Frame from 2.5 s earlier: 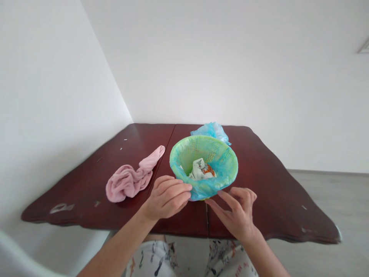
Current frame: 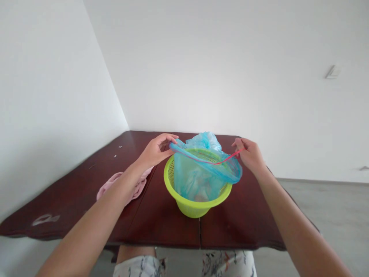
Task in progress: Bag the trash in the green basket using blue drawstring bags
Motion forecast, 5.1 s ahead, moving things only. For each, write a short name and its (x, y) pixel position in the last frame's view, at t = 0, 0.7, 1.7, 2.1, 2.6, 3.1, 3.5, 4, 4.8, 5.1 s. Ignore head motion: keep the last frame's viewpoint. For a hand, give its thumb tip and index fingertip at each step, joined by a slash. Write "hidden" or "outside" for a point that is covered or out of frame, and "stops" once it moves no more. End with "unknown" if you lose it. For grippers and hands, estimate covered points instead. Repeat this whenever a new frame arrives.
blue drawstring bag with trash: (203, 172) (205, 170) (213, 208) (215, 209) (206, 179) (211, 188) (213, 174) (221, 199) (200, 185) (198, 200)
left hand: (179, 151)/(176, 145) (182, 186)/(187, 182) (202, 181)/(189, 169) (183, 155)/(164, 166) (155, 129)/(164, 118) (149, 190)/(157, 118) (151, 150)/(142, 113) (207, 163)/(120, 128) (219, 155)/(202, 76) (238, 176)/(230, 161)
right hand: (235, 138)/(233, 147) (245, 118)/(232, 126) outside/(288, 247) (314, 219)/(296, 205) (343, 175)/(290, 176) (297, 160)/(286, 181) (286, 164)/(302, 140) (286, 184)/(295, 140) (241, 114)/(247, 87) (214, 136)/(187, 134)

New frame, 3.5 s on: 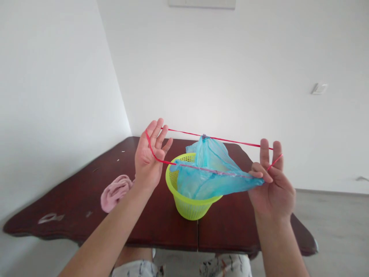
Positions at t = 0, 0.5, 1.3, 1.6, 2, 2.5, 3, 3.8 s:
blue drawstring bag with trash: (209, 172) (214, 190) (196, 182) (195, 190) (195, 183) (197, 182) (199, 189) (206, 175)
left hand: (161, 151)/(155, 123) (204, 162)/(140, 134) (212, 154)/(200, 98) (227, 173)/(221, 161) (213, 136)/(200, 157) (204, 135)/(207, 145) (213, 161)/(212, 163) (218, 207)/(232, 202)
right hand: (267, 165)/(278, 146) (260, 177)/(270, 145) (226, 126)/(231, 108) (206, 139)/(190, 138) (207, 142)/(207, 143) (227, 141)/(228, 166) (214, 155)/(209, 175) (211, 140)/(215, 154)

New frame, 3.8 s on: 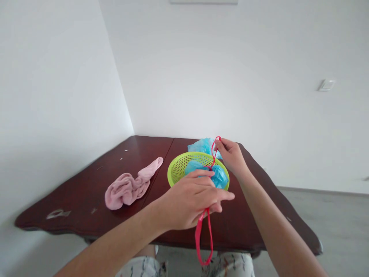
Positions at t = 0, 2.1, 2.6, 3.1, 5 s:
blue drawstring bag with trash: (208, 174) (206, 147) stops
green plastic basket: (196, 177) (196, 177) (196, 177) (196, 177) (195, 188)
pink cloth: (130, 187) (130, 187) (130, 187) (129, 186) (206, 153)
left hand: (219, 205)/(234, 201) (167, 180)/(171, 186) (168, 180)/(170, 186) (147, 180)/(142, 175) (195, 208)/(180, 176)
right hand: (214, 139)/(217, 152) (216, 146)/(221, 144) (222, 153)/(228, 147) (237, 206)/(244, 193) (213, 157)/(216, 150)

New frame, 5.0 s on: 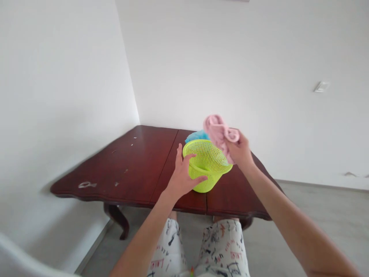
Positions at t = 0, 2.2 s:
green plastic basket: (206, 165) (212, 169)
pink cloth: (220, 135) (211, 175)
left hand: (207, 178)/(194, 155) (215, 183)/(195, 167)
right hand: (224, 139)/(225, 135) (188, 165)/(188, 156)

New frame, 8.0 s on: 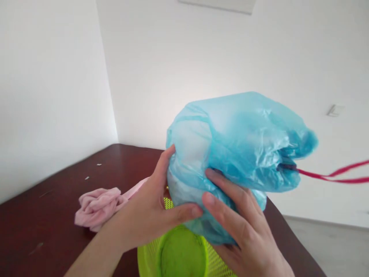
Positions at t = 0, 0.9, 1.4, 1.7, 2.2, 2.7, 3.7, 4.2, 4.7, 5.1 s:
blue drawstring bag with trash: (234, 158) (197, 155) (196, 173) (199, 178) (196, 177) (197, 173) stops
left hand: (195, 206)/(178, 146) (186, 170)/(181, 155) (186, 164)/(184, 164) (188, 167)/(191, 172) (190, 177)/(187, 172) (196, 179)/(193, 179) (195, 177)/(192, 178) (193, 187)/(190, 182) unknown
right hand: (216, 215)/(201, 197) (214, 168)/(215, 163) (208, 172)/(203, 173) (204, 173)/(198, 182) (207, 170)/(204, 171) (195, 181)/(199, 178) (199, 177)/(203, 176) (199, 175)/(203, 176) (208, 169)/(210, 174) (208, 169)/(212, 174)

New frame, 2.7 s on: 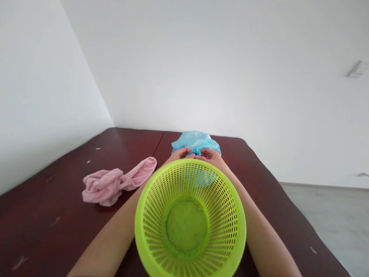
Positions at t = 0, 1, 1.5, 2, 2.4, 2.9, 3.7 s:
left hand: (195, 156)/(192, 157) (194, 154)/(191, 155) (193, 164)/(190, 159) unknown
right hand: (195, 158)/(199, 155) (198, 153)/(203, 153) (198, 152)/(203, 153) (207, 145)/(210, 150) (207, 145)/(212, 150) (224, 137)/(223, 143) (201, 155)/(206, 157)

